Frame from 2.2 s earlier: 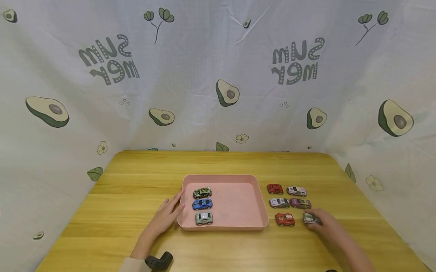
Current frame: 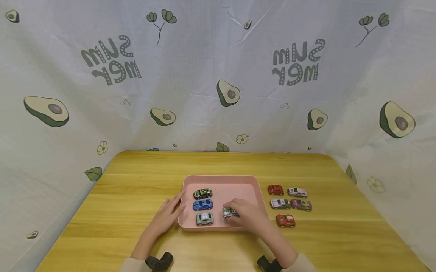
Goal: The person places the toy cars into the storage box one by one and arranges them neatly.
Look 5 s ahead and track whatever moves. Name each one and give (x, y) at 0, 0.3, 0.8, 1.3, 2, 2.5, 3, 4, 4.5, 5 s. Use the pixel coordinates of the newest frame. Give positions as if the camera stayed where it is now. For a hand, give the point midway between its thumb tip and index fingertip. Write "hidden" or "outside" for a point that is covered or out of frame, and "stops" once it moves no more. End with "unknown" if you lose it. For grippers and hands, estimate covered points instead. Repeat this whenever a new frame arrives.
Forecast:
silver and green toy car: (231, 212) (226, 215) (226, 218) stops
right hand: (234, 215) (229, 218) (228, 221) (230, 218) (245, 202) (263, 201) (284, 202) (304, 205) stops

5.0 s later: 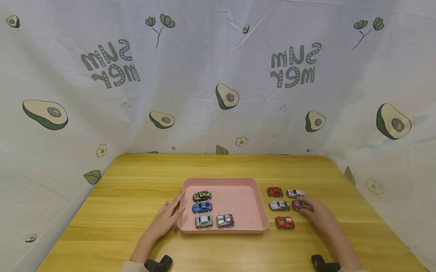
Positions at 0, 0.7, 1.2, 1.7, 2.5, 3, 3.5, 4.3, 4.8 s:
purple toy car: (302, 206) (295, 196) (265, 191) (234, 192) (226, 204) stops
right hand: (307, 207) (299, 198) (269, 193) (238, 193) (229, 206) (228, 207) (231, 201) (254, 191) (277, 189)

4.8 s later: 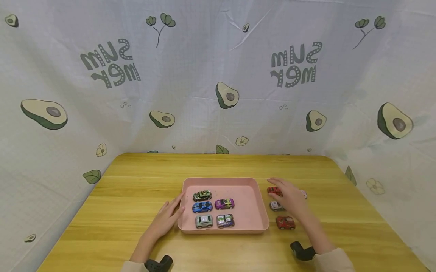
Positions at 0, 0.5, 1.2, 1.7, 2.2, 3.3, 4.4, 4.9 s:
white and pink toy car: (297, 194) (297, 194) (296, 194) (296, 194) (295, 193) (284, 187) (226, 190) (222, 193)
right hand: (277, 189) (295, 190) (300, 192) (301, 193) (301, 194) (290, 188) (231, 192) (226, 194)

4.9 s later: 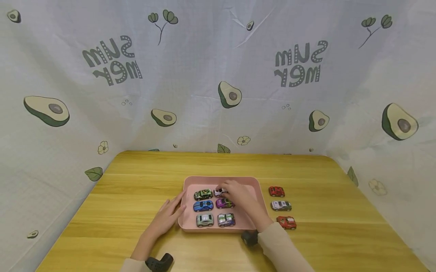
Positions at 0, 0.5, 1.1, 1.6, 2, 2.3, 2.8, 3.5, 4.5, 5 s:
red toy car with white markings: (286, 222) (286, 222) (286, 222) (286, 222) (286, 222) (286, 222) (286, 222) (288, 215) (253, 210) (250, 218)
right hand: (227, 194) (227, 194) (237, 185) (257, 188) (279, 196) (290, 208) (295, 223) (295, 218) (259, 212) (256, 220)

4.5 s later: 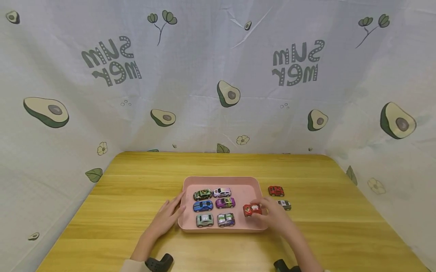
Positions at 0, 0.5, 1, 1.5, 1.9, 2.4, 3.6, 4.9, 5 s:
red toy car with white markings: (253, 209) (249, 217) stops
white and gray toy car: (282, 205) (282, 205) (282, 205) (282, 205) (282, 205) (282, 205) (281, 201) (246, 198) (245, 198)
right hand: (259, 211) (256, 219) (255, 220) (261, 204) (272, 197) (283, 197) (282, 202) (248, 201) (247, 202)

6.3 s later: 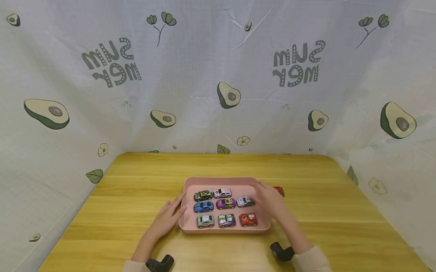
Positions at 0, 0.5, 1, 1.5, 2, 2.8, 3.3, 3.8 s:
dark red toy car: (278, 191) (277, 191) (276, 191) (276, 190) (273, 181) (242, 187) (242, 190) (242, 190)
right hand: (258, 191) (276, 183) (279, 189) (280, 191) (276, 182) (244, 189) stops

